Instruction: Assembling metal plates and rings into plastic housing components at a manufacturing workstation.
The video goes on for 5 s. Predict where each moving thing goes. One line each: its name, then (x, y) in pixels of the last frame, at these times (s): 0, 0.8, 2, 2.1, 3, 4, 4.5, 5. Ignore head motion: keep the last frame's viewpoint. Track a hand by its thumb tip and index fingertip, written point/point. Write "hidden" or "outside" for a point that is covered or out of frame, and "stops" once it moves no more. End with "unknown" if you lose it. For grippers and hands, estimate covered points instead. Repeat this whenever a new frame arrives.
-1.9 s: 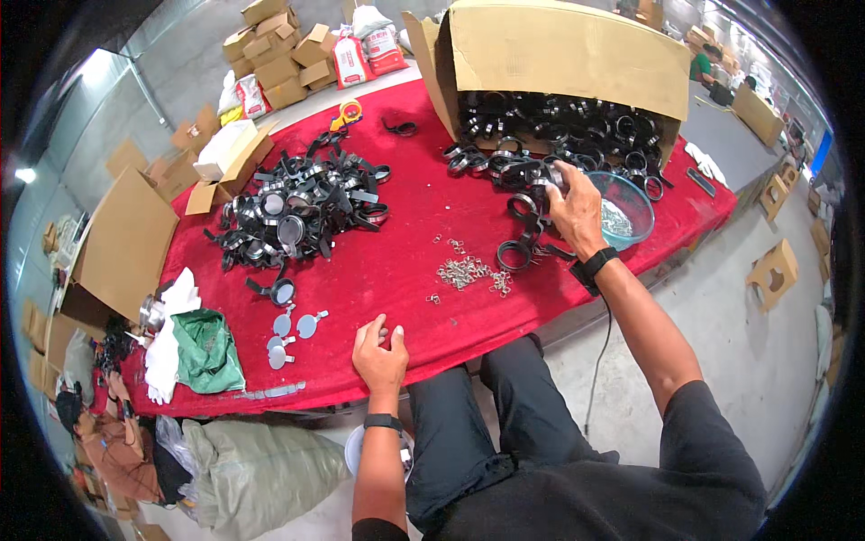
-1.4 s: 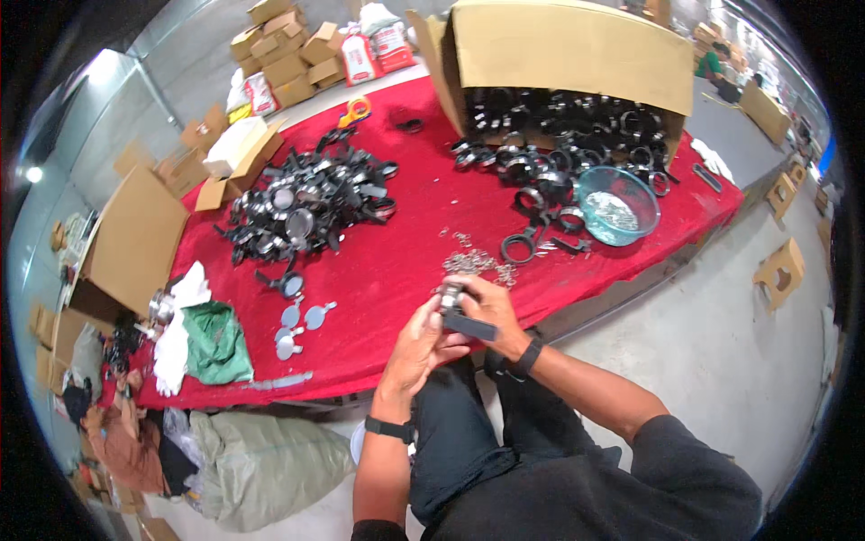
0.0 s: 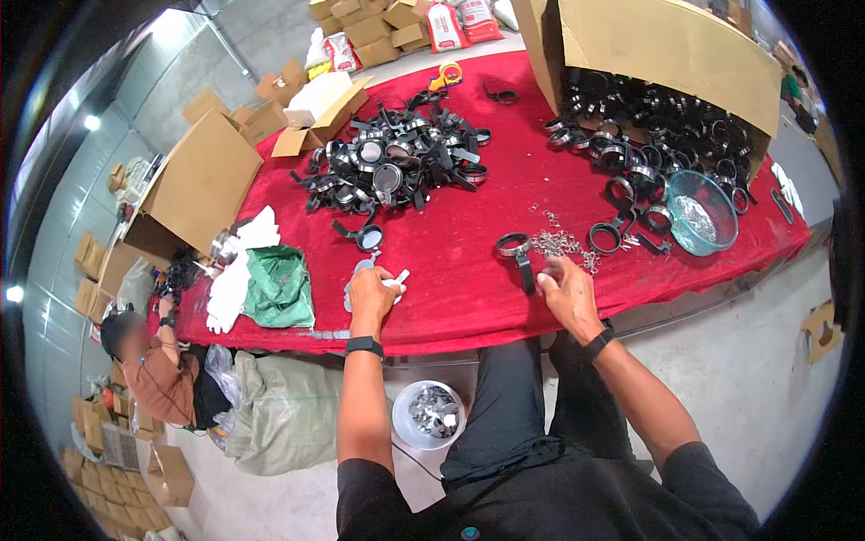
black plastic ring housing with handle: (515, 249) (515, 249) (508, 258) (509, 257) (511, 260) (504, 264) stops
round metal plate with tab: (389, 284) (571, 282) (503, 250) (505, 250) stops
left hand: (400, 286)/(390, 279) (499, 266)/(493, 233) (512, 261)/(498, 241) (513, 260)/(498, 240) (517, 262)/(501, 240) (513, 269)/(497, 246) stops
right hand: (540, 277)/(548, 261) (589, 288)/(591, 280) (526, 252)/(528, 244) (527, 251)/(530, 243) (527, 255)/(528, 245) (526, 264)/(525, 262) (525, 261)/(525, 259) (520, 266)/(524, 264)

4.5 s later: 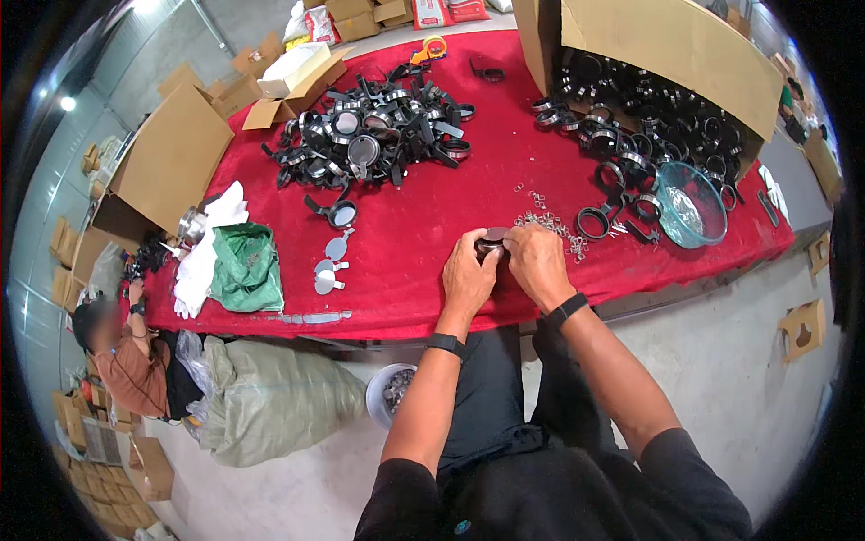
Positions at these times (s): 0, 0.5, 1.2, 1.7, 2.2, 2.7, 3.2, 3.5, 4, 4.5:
black plastic ring housing with handle: (488, 248) (489, 250) (483, 240) (497, 259) (492, 244) (472, 255) (479, 251) (478, 251) (505, 246) (504, 250)
round metal plate with tab: (495, 235) (496, 238) (484, 246) (496, 254) (488, 240) (469, 238) (477, 238) (474, 238) (501, 233) (501, 236)
left hand: (496, 250)/(482, 232) (494, 252)/(485, 230) (479, 252)/(453, 218) (485, 252)/(480, 231) (481, 251)/(468, 215) (480, 277)/(466, 235) (487, 274)/(473, 235) (485, 274)/(471, 235) (510, 269)/(496, 230) (511, 273)/(496, 235)
right hand: (511, 245)/(511, 243) (506, 250)/(509, 247) (491, 247)/(490, 239) (503, 256)/(504, 248) (495, 240)/(496, 240) (477, 235)/(473, 244) (509, 249)/(507, 238) (533, 242)/(532, 235) (574, 225)/(568, 221) (571, 220)/(569, 215)

